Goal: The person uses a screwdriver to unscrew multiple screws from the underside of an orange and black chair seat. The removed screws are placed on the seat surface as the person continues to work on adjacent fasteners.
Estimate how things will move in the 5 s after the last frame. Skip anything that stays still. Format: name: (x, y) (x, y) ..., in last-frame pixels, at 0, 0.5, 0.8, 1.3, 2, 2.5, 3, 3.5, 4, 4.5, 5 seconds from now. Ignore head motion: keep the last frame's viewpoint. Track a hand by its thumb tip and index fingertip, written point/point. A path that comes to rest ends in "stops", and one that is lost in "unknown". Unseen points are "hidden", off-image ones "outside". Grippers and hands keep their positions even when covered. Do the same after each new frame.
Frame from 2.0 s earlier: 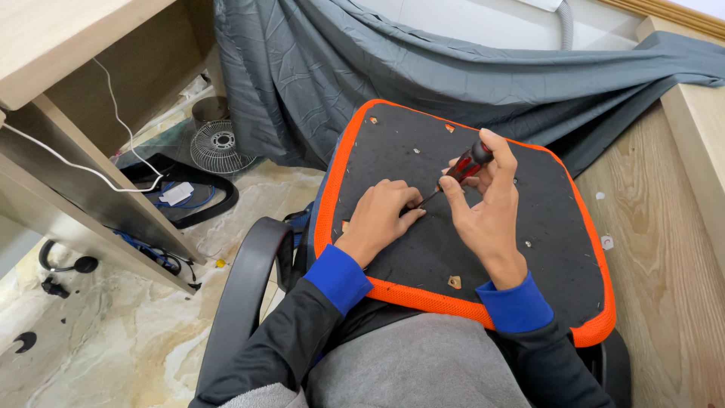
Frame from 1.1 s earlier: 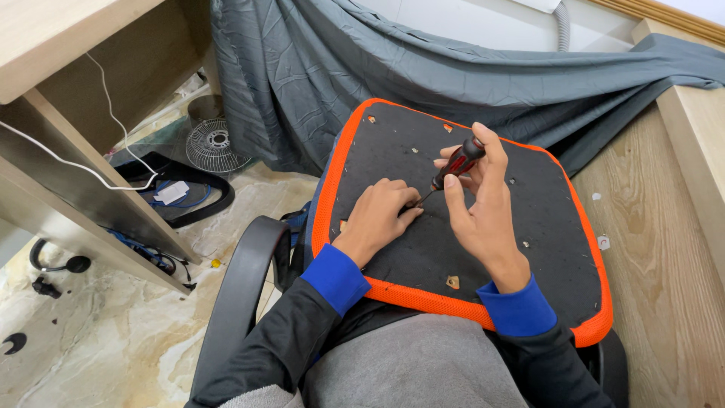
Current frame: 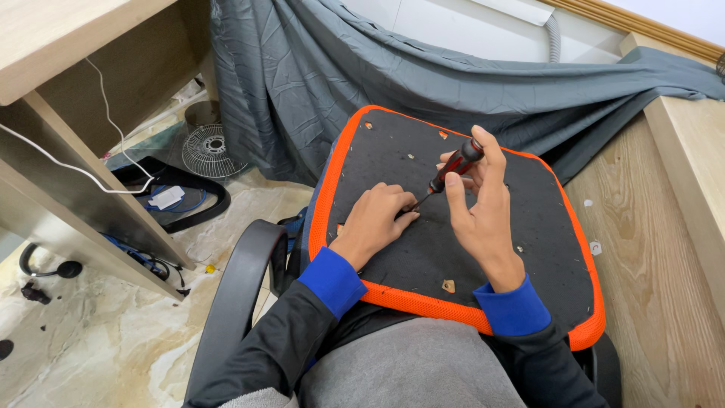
left hand: (416, 216)/(413, 207) (417, 217)/(413, 208) (417, 216)/(413, 207) (416, 218)/(412, 209) (416, 218)/(412, 208) (416, 218)/(411, 208) (417, 217)/(414, 207) (417, 217)/(413, 207) (418, 217)/(412, 207) (406, 217)/(413, 207) (394, 211)/(411, 205)
right hand: (449, 174)/(479, 130) (440, 178)/(476, 133) (439, 180)/(470, 134) (444, 176)/(480, 132) (445, 177)/(482, 131) (431, 185)/(466, 138) (439, 175)/(481, 132) (438, 181)/(468, 138) (431, 179)/(470, 136) (449, 178)/(482, 131) (438, 182)/(474, 138)

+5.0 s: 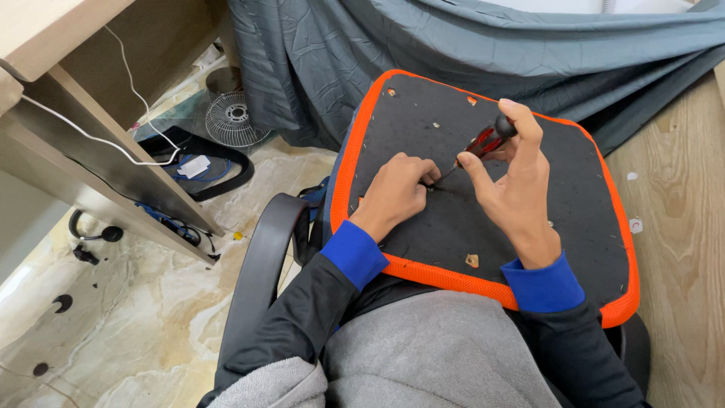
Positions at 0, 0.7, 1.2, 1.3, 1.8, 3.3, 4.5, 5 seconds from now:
red and black screwdriver: (477, 148) (485, 150) (484, 147) (481, 149) (487, 152) (483, 151) (485, 158) (495, 153)
left hand: (417, 184)/(435, 178) (420, 185)/(437, 179) (420, 185)/(437, 178) (421, 186)/(437, 179) (440, 192)/(438, 182) (442, 191)/(438, 181) (468, 179)/(471, 152) (461, 180)/(461, 158)
right hand: (465, 153)/(508, 103) (470, 153)/(524, 103) (477, 158)/(522, 102) (469, 155)/(515, 107) (474, 152)/(525, 102) (476, 160)/(516, 106) (477, 156)/(515, 114) (493, 150)/(538, 109)

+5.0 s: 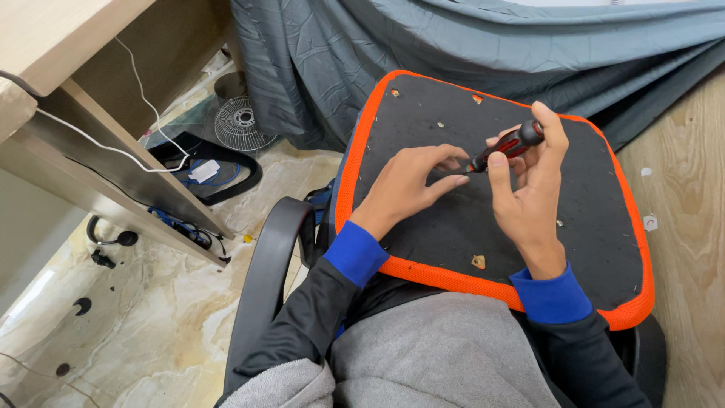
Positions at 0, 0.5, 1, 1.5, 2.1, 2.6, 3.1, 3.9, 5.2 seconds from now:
left hand: (462, 181)/(462, 159) (417, 181)/(425, 179) (416, 181)/(428, 182) (417, 182)/(430, 183) (415, 183)/(428, 182) (416, 183)/(426, 183) (417, 183)/(425, 184) (416, 181)/(434, 168) (418, 182)/(436, 178)
right hand: (493, 150)/(537, 108) (494, 159)/(549, 115) (484, 165)/(537, 124) (496, 159)/(549, 116) (492, 164)/(549, 120) (504, 164)/(566, 121) (493, 162)/(556, 121) (495, 161)/(555, 116) (488, 165)/(546, 119)

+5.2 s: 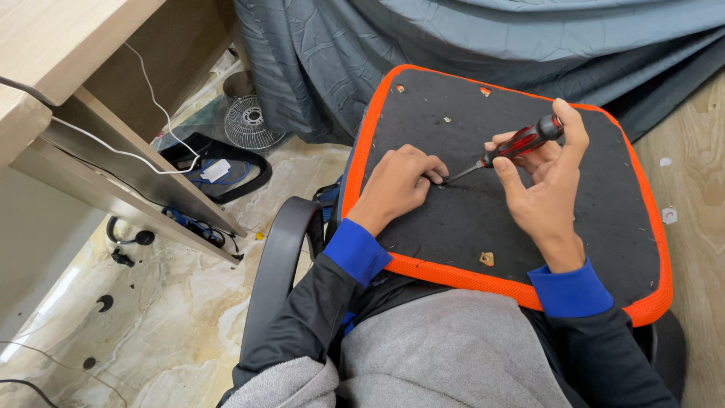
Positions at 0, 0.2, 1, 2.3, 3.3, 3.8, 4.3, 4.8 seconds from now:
red and black screwdriver: (507, 148) (510, 146) (509, 145) (662, 165) (663, 183) (654, 179) (657, 187) (659, 188)
left hand: (423, 177)/(442, 173) (423, 176)/(442, 172) (422, 174)/(440, 173) (534, 240)/(540, 209) (571, 244)/(569, 214) stops
right hand: (495, 158)/(555, 109) (500, 153)/(563, 106) (501, 161)/(558, 106) (667, 162)/(682, 149) (656, 183)/(680, 177) (651, 183)/(671, 165) (650, 191)/(706, 164) (650, 186)/(718, 154)

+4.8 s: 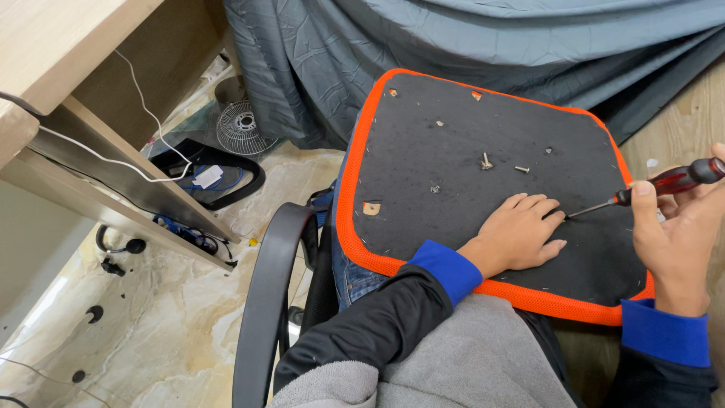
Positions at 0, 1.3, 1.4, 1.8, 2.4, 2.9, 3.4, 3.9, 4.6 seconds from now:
right hand: (641, 188)/(707, 156) (639, 195)/(716, 167) (644, 192)/(723, 160) (649, 194)/(722, 158) (633, 188)/(719, 160) (651, 188)/(723, 149) (643, 186)/(723, 152) (645, 189)/(719, 150) (642, 186)/(713, 152)

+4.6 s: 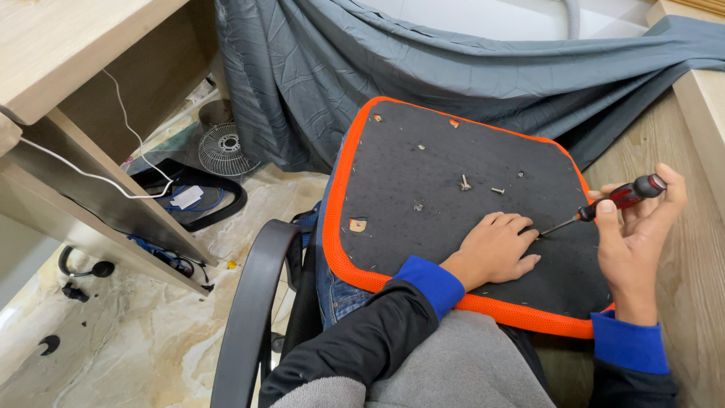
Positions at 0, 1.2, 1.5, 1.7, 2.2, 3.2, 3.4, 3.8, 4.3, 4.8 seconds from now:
right hand: (601, 203)/(657, 174) (620, 198)/(672, 173) (620, 202)/(672, 170) (617, 197)/(671, 168) (608, 209)/(662, 165) (597, 201)/(659, 174) (596, 206)/(650, 171) (604, 206)/(658, 170) (605, 208)/(664, 176) (618, 205)/(669, 175)

